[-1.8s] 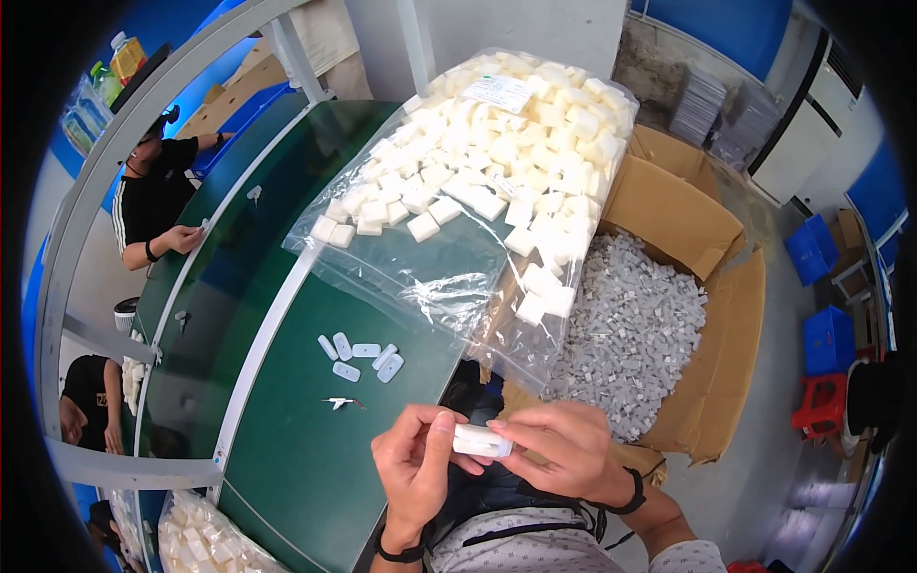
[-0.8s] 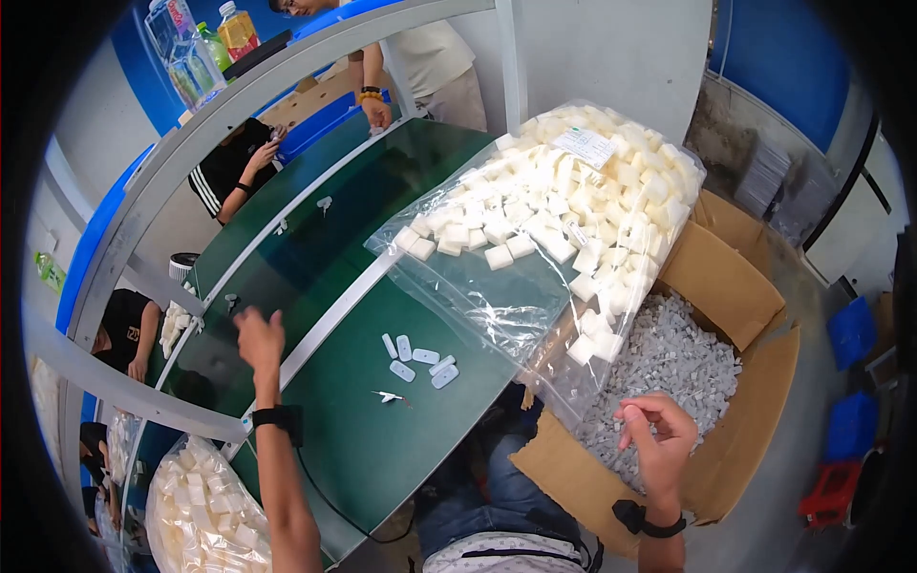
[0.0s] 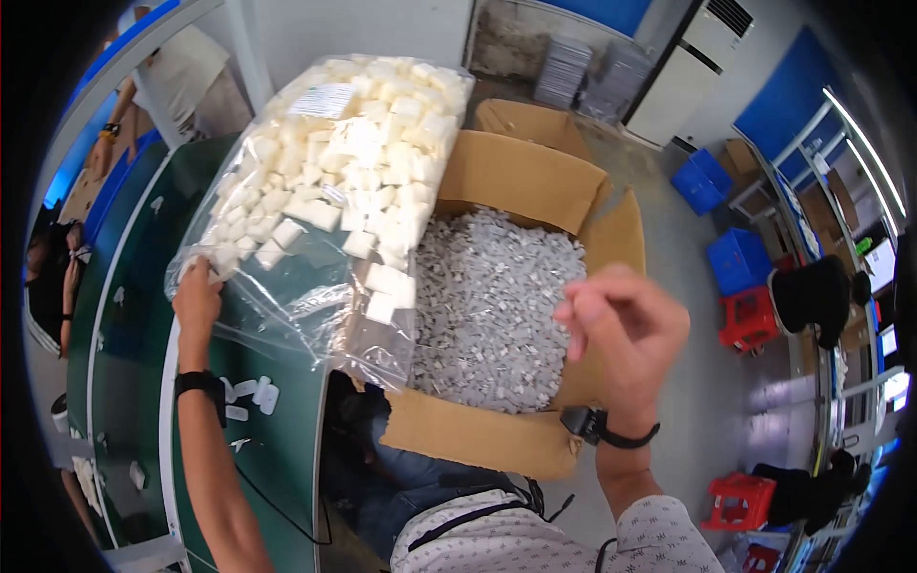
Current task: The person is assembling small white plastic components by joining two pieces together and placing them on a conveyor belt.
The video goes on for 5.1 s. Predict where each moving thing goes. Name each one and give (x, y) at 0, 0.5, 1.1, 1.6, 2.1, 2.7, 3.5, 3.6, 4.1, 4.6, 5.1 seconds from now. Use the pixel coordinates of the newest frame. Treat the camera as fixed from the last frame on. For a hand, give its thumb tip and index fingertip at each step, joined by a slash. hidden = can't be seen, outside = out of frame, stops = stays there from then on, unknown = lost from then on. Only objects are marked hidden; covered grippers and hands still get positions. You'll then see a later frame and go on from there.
white plastic block: (205, 262) (264, 343) (339, 420) (347, 445) (332, 451) (305, 458) (320, 456) (323, 453) (329, 458) (320, 452) (262, 431)
small insert with gray cap: hidden hidden hidden (450, 369) (393, 417) (393, 431) (372, 451) (371, 452) (372, 457) (375, 446) (441, 368)
left hand: (217, 283)/(207, 266) (270, 336)/(271, 325) (353, 428)/(361, 418) (400, 433)/(393, 433) (389, 435)/(384, 417) (378, 443)/(367, 434) (373, 445)/(360, 438) (373, 445)/(361, 439) (374, 450)/(363, 446) (373, 444)/(363, 435) (287, 435)/(300, 399)
right hand: (568, 296)/(561, 291) (496, 331)/(493, 332) (496, 333)/(496, 333) (452, 359)/(456, 359) (405, 425)/(394, 401) (396, 446)/(391, 422) (386, 464)/(374, 433) (383, 465)/(372, 435) (384, 471)/(377, 444) (387, 464)/(375, 435) (438, 386)/(436, 357)

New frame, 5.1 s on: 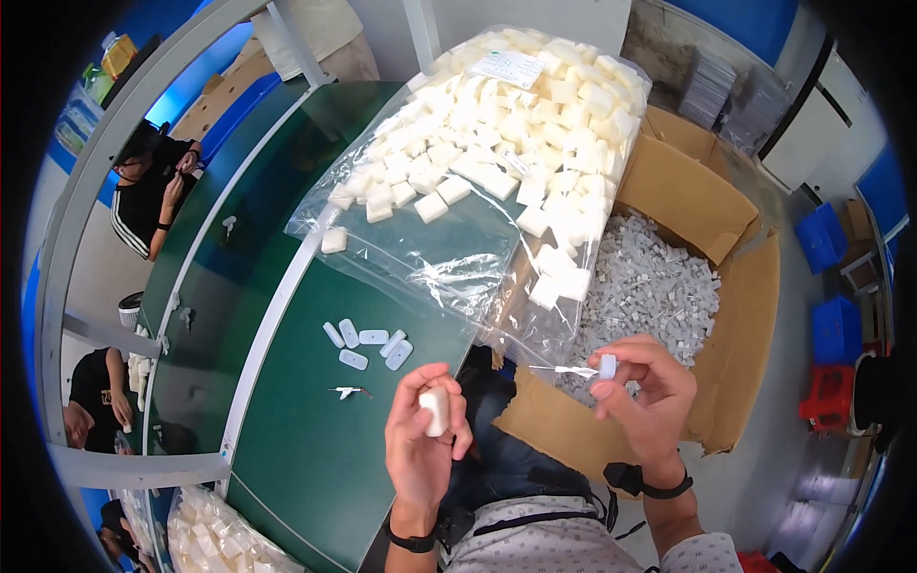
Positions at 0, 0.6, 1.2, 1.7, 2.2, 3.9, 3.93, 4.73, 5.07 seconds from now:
white plastic block: (434, 410) (457, 396) (471, 419) (471, 421) (479, 408) (457, 417) (422, 394) (208, 411) (208, 411)
small insert with gray cap: (603, 368) (548, 427) (501, 472) (519, 436) (521, 429) hidden hidden hidden hidden
left hand: (418, 404)/(438, 368) (463, 416)/(440, 369) (477, 426)/(450, 393) (487, 429)/(448, 399) (490, 420)/(460, 391) (471, 406)/(447, 371) (452, 386)/(428, 352) (337, 260)/(337, 241) (321, 252)/(311, 234)
right hand: (594, 386)/(603, 356) (548, 440)/(549, 409) (507, 481)/(506, 456) (518, 454)/(518, 421) (520, 445)/(520, 414) (548, 444)/(558, 405) (556, 438)/(566, 396) (652, 382)/(647, 373) (723, 301)/(713, 296)

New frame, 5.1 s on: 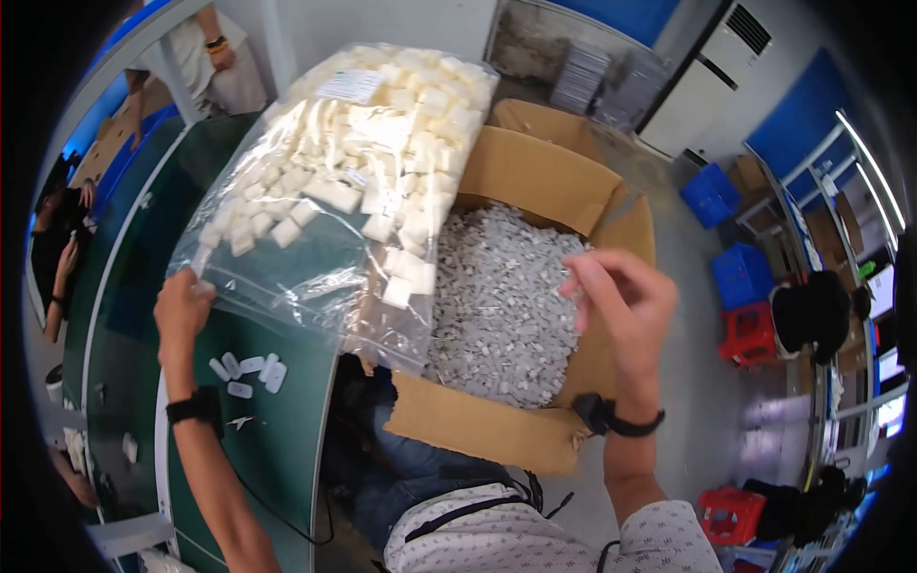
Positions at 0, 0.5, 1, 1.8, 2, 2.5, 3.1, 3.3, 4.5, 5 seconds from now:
white plastic block: (202, 288) (372, 401) (368, 416) (368, 421) (372, 422) (375, 422) (350, 427) (348, 431) (339, 454) (340, 476)
small insert with gray cap: hidden hidden hidden hidden hidden hidden (463, 338) (423, 363) (375, 449) (402, 427)
left hand: (204, 292)/(193, 275) (372, 414)/(369, 380) (367, 431)/(361, 404) (372, 434)/(365, 410) (376, 435)/(370, 409) (383, 435)/(375, 410) (384, 406)/(384, 414) (398, 397)/(381, 372) (376, 440)/(367, 442) (390, 441)/(379, 436)
right hand: (575, 268)/(565, 266) (504, 328)/(508, 328) (494, 339)/(496, 336) (496, 337)/(489, 336) (497, 340)/(491, 335) (495, 343)/(497, 339) (482, 346)/(485, 333) (443, 371)/(444, 357) (396, 453)/(389, 431) (406, 452)/(396, 424)

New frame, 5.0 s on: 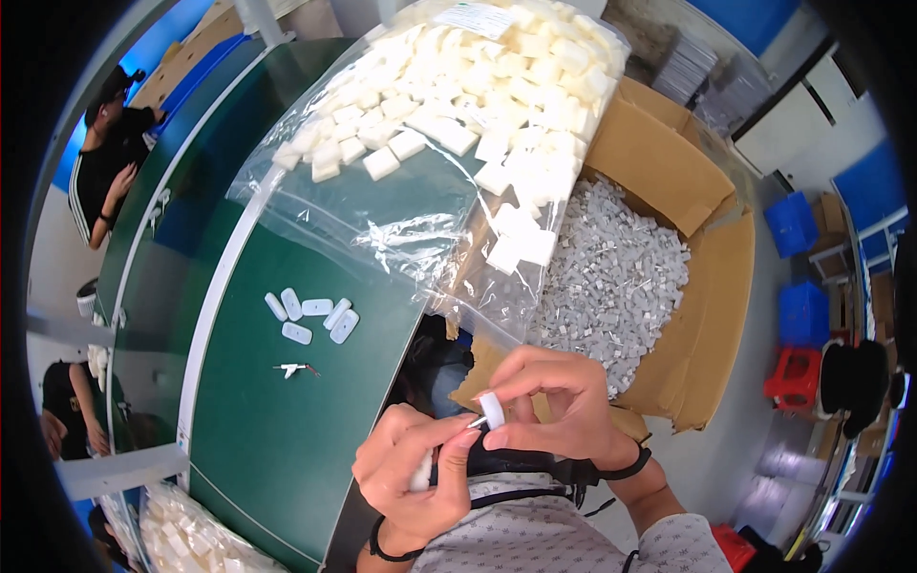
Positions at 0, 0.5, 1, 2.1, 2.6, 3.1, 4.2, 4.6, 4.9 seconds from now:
white plastic block: (421, 471) hidden hidden (350, 415) (372, 409) (385, 407) (365, 401) (399, 395) (397, 388)
small insert with gray cap: (490, 411) (496, 415) (478, 422) (580, 355) (518, 382) (447, 429) (507, 386) (472, 431) (451, 461)
left hand: (472, 424)/(463, 418) (451, 449)/(473, 421) (451, 432)/(464, 425) (329, 387)/(352, 382) (429, 409)/(362, 357) (375, 400)/(400, 358) (403, 415)/(364, 362) (422, 402)/(380, 375) (423, 395)/(379, 366)
right hand: (488, 438)/(485, 406) (497, 442)/(493, 406) (484, 442)/(480, 412) (572, 376)/(577, 348) (519, 391)/(512, 367) (456, 449)/(441, 422) (501, 410)/(472, 360) (459, 445)/(449, 416) (445, 468)/(439, 437)

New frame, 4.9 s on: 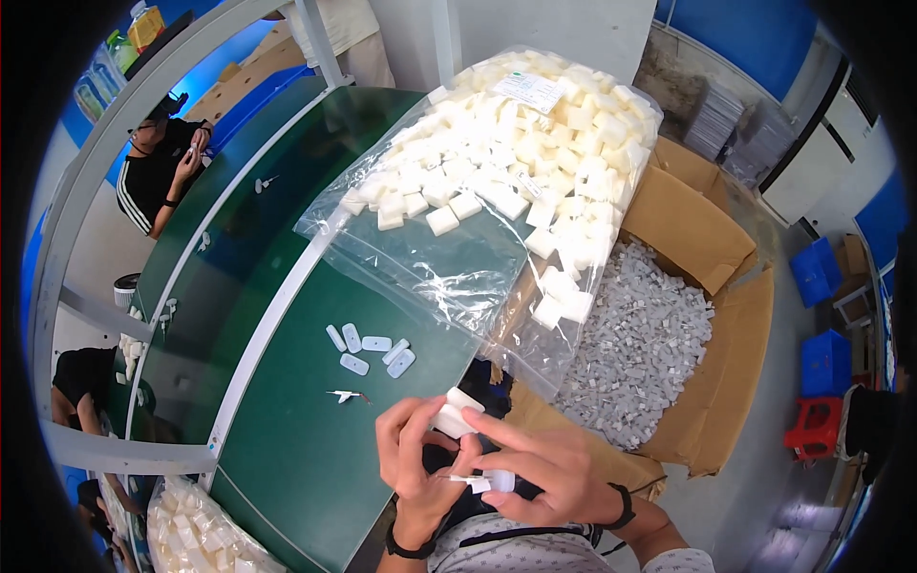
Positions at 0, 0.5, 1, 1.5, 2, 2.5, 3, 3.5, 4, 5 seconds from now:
white plastic block: (458, 414) (475, 430) (477, 435) (482, 438) (437, 442) (205, 360) (186, 401) stops
small insert with gray cap: (493, 481) (510, 432) (510, 442) (510, 441) hidden hidden hidden hidden hidden hidden
clear bag of white blocks: (496, 193) (496, 193) (496, 193) (496, 193) (496, 193) (496, 193) (496, 193) (496, 193) (508, 172) (501, 191)
left hand: (470, 427)/(438, 397) (470, 439)/(449, 421) (446, 439)/(451, 415) (448, 419)/(458, 417) (440, 423)/(422, 393) (198, 346)/(190, 359) (418, 322)/(413, 298) (509, 305)/(513, 273) (498, 303)/(487, 248) (418, 228)/(414, 207)
right hand: (487, 487)/(485, 460) (508, 440)/(491, 414) (488, 455)/(488, 419) (485, 458)/(487, 412) (517, 447)/(510, 400) (608, 379)/(598, 372) (655, 363)/(645, 355) (592, 336)/(583, 337) (557, 289)/(558, 288) (661, 319)/(651, 322)

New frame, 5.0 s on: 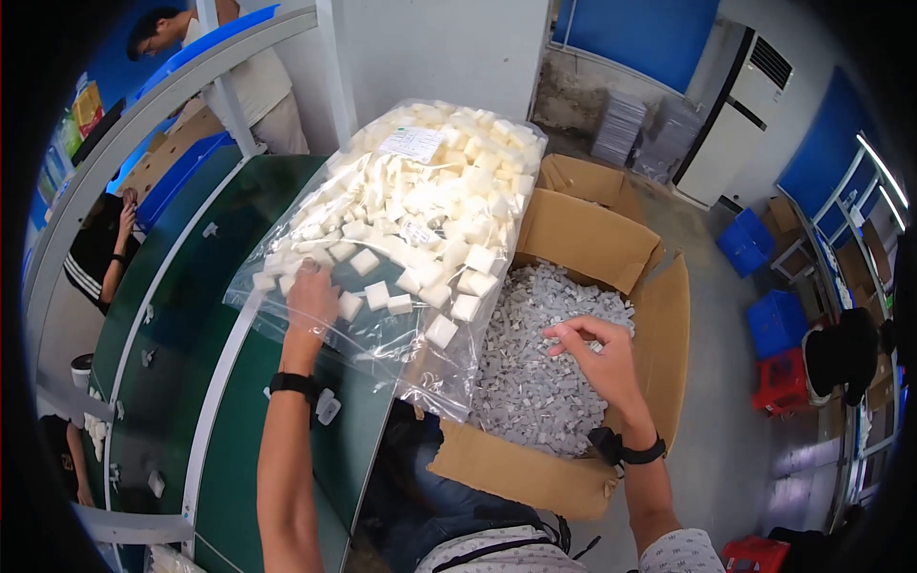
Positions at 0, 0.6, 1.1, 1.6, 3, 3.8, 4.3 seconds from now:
white plastic block: hidden hidden hidden (256, 336) (434, 468) (411, 481) (413, 480)
small white insert: hidden hidden hidden hidden hidden (513, 401) (452, 455)
left hand: (337, 288)/(331, 270) (374, 270)/(349, 232) (317, 319)/(311, 294) (255, 343)/(252, 333) (422, 467)/(433, 455) (447, 469)/(435, 447) (444, 459)/(441, 448)
right hand: (565, 333)/(558, 337) (564, 334)/(557, 339) (545, 343)/(540, 349) (580, 328)/(576, 329) (552, 366)/(551, 364) (526, 395)/(521, 389) (468, 455)/(469, 445)

